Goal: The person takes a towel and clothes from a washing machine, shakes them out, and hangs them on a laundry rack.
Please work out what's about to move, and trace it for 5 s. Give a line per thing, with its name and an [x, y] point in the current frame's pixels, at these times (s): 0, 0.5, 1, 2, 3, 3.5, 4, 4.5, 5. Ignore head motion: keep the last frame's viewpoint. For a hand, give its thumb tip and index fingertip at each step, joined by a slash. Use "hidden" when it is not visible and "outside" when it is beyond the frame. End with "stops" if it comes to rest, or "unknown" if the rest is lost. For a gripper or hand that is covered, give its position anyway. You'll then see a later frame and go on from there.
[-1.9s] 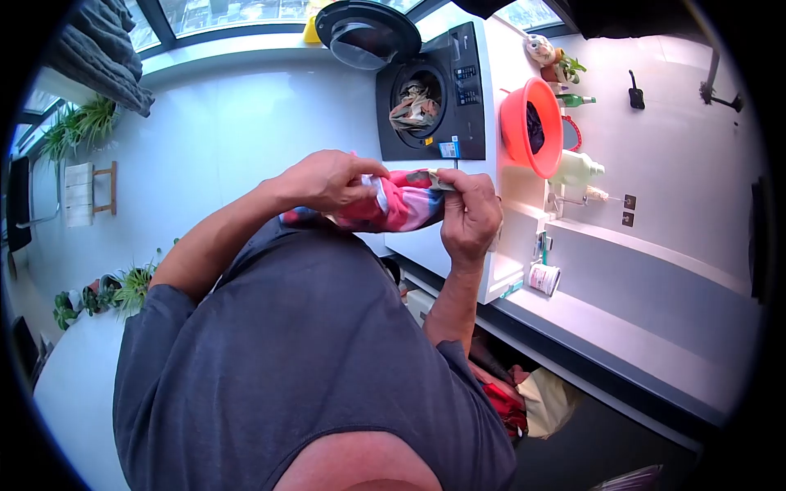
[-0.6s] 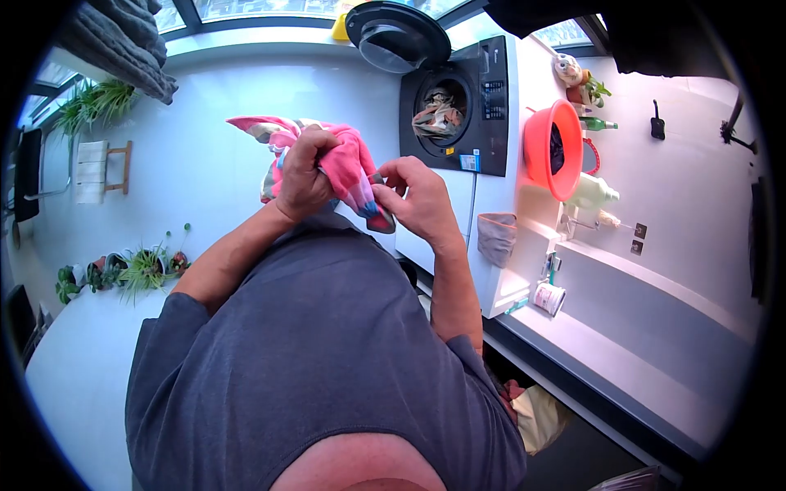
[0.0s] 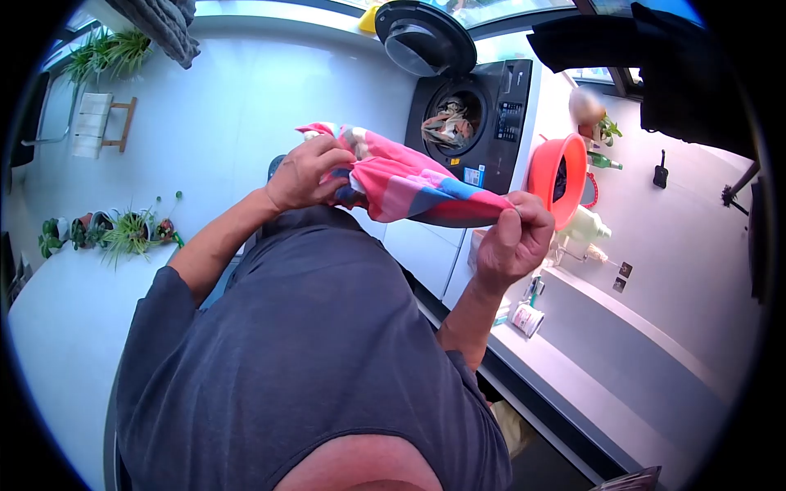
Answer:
pink striped towel: [399, 182] [446, 197] [432, 196] [350, 98] [415, 156] [432, 174] [407, 187] [421, 181] [402, 166]
left hand: [336, 176]/[351, 158] [368, 177]/[382, 154] [363, 150]/[354, 144] [273, 37]/[318, 21] [354, 137]/[359, 117] [404, 101]/[408, 80] [445, 111]/[441, 113] [515, 219]/[532, 190] [616, 247]/[630, 177]
right hand: [511, 212]/[521, 211] [581, 279]/[586, 266] [586, 252]/[583, 246] [419, 108]/[415, 102] [507, 153]/[500, 124] [473, 203]/[484, 197] [464, 223]/[483, 215] [419, 183]/[426, 176] [403, 183]/[419, 162]

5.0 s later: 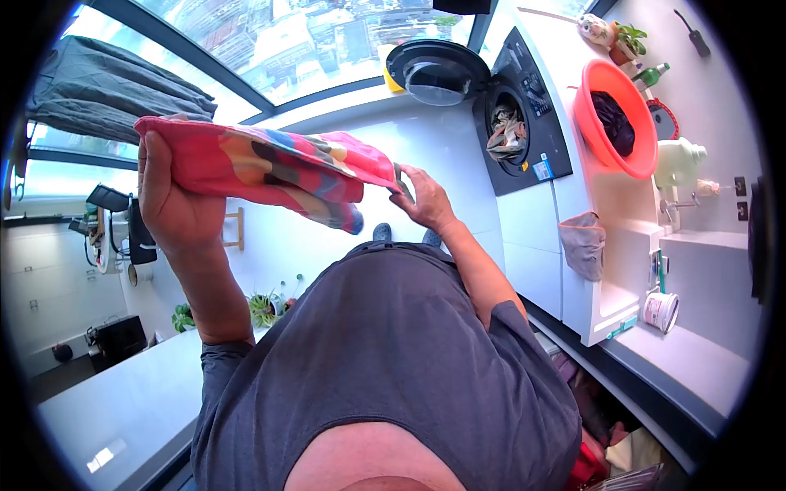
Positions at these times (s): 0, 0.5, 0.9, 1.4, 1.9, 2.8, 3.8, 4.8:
pink striped towel: [276, 166] [359, 207] [360, 243] [309, 166] [342, 180] [304, 174] [349, 217] [330, 203]
left hand: [142, 149]/[158, 122] [235, 199]/[241, 191] [290, 265]/[296, 264] [200, 154]/[201, 148] [278, 222]/[281, 223] [235, 219]/[242, 214] [250, 241]/[254, 243] [247, 197]/[253, 197]
right hand: [396, 191]/[404, 167] [461, 186]/[461, 177] [463, 237]/[462, 234] [408, 66]/[402, 64] [429, 188]/[429, 187] [457, 159]/[446, 153] [459, 183]/[450, 179] [450, 146]/[441, 141]

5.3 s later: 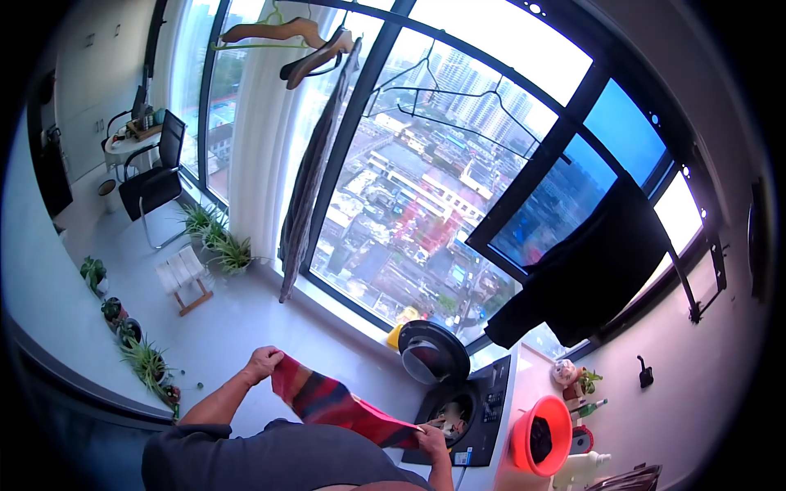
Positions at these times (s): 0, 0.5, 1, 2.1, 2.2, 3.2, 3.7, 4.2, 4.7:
pink striped towel: [338, 405] [319, 396] [294, 362] [223, 312] [219, 311] [201, 311] stops
bunch of thin wire hangers: [473, 113] [473, 113] [473, 113] [479, 106] [473, 111] [436, 105] [417, 97] [432, 107] [442, 105]
left hand: [286, 358]/[288, 362] [296, 366]/[297, 367] [270, 333]/[271, 338] [206, 287]/[208, 296] [205, 286]/[207, 294] [190, 287]/[190, 295] [187, 290]/[189, 298] stops
right hand: [412, 431]/[412, 430] [375, 421]/[376, 419] [373, 362]/[374, 361] [469, 73]/[487, 75] [465, 72]/[482, 69] [425, 62]/[431, 71] [414, 58]/[412, 68] [430, 63]/[421, 67] [438, 56]/[434, 56]

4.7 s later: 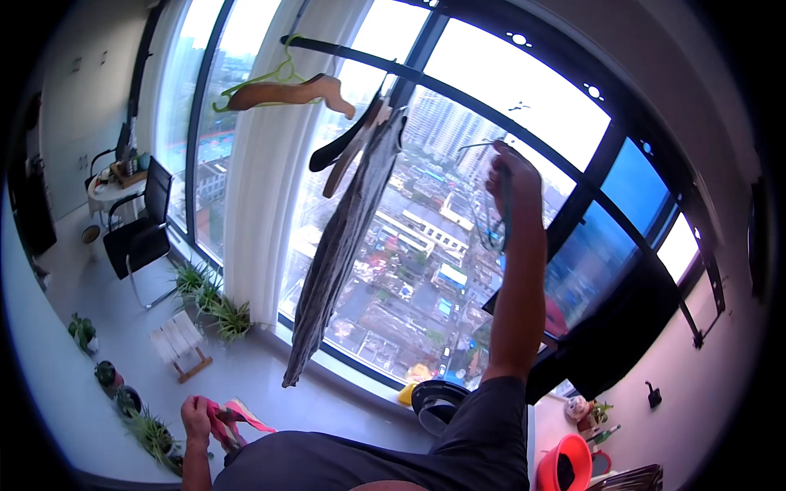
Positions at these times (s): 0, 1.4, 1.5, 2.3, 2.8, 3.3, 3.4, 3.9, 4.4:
pink striped towel: [228, 422] [188, 375] [185, 372] [164, 359] [160, 370] [159, 362] [161, 361] [167, 350] [168, 351]
bunch of thin wire hangers: [494, 199] [323, 401] [322, 418] [234, 267] [265, 171] [263, 120] [266, 109] [279, 104] [247, 91]
left hand: [201, 397]/[206, 406] [164, 347]/[168, 355] [166, 346]/[168, 353] [143, 336]/[147, 343] [141, 338]/[146, 345] [146, 330]/[150, 336] [150, 330]/[154, 336] [152, 324]/[156, 330] [156, 320]/[159, 326]
right hand: [503, 149]/[493, 146] [304, 399]/[299, 397] [297, 414]/[292, 413] [221, 223]/[223, 220] [269, 133]/[269, 129] [273, 75]/[272, 74] [279, 66]/[279, 67] [289, 68]/[285, 74] [242, 97]/[273, 86]

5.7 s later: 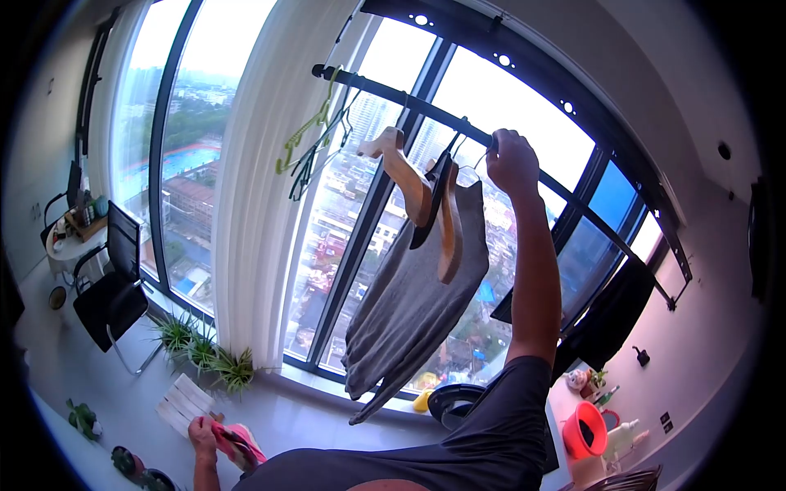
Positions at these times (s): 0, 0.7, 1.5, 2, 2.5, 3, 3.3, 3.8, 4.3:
pink striped towel: [238, 444] [216, 436] [212, 221] [269, 239] [231, 269] [197, 251] [176, 281] [188, 386] [282, 440]
bunch of thin wire hangers: [319, 150] [319, 150] [319, 150] [319, 150] [272, 150] [243, 147] [243, 147] hidden hidden
gray garment on a hanger: [411, 301] [411, 301] [411, 301] [411, 301] [306, 257] [315, 327] stops
green plastic hanger: [307, 133] [307, 133] [307, 133] [307, 133] [263, 146] [243, 137] [243, 137] hidden hidden
wide wooden hanger: [403, 169] [403, 169] [403, 169] [403, 169] [271, 117] [262, 111] [262, 111] hidden hidden
slim wooden hanger: [450, 223] [450, 223] [450, 223] [450, 223] [272, 188] [246, 189] [246, 189] hidden hidden
left hand: [205, 417]/[210, 423] [178, 368]/[184, 376] [274, 66]/[268, 77] [319, 61]/[315, 69] [322, 69]/[323, 70] [275, 74]/[275, 74] [205, 127]/[203, 128] [204, 291]/[203, 289] [282, 373]/[277, 371]
right hand: [494, 147]/[499, 140] [468, 131]/[473, 127] [468, 138]/[477, 128] [466, 138]/[477, 128] [371, 90]/[377, 86] [371, 98]/[381, 76] [406, 141]/[415, 123] [230, 408]/[233, 382] [299, 443]/[296, 434]

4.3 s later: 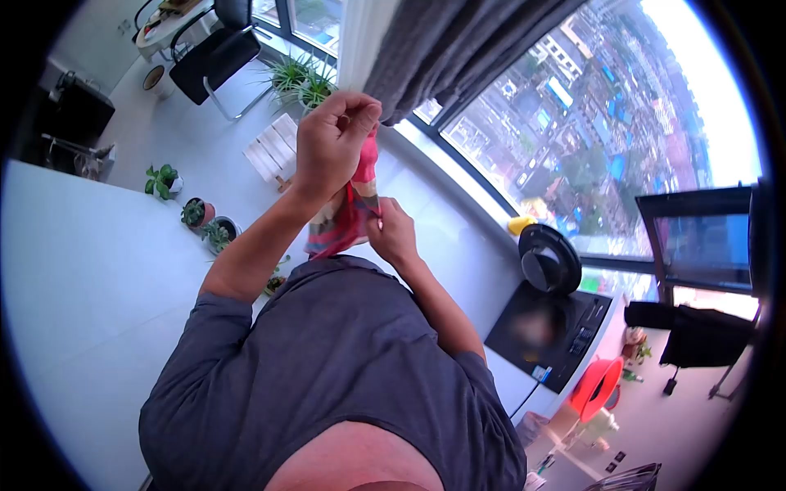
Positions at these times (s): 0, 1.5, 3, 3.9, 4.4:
pink striped towel: [346, 209] [480, 264] [520, 252] [481, 264] [474, 260]
left hand: [382, 110]/[375, 106] [456, 212]/[459, 197] [513, 148]/[510, 147] [452, 207]/[452, 210] [459, 216]/[456, 221]
right hand: [371, 216]/[373, 202] [534, 298]/[535, 307] [591, 294]/[584, 300] [518, 307]/[517, 309] [513, 282]/[507, 293]

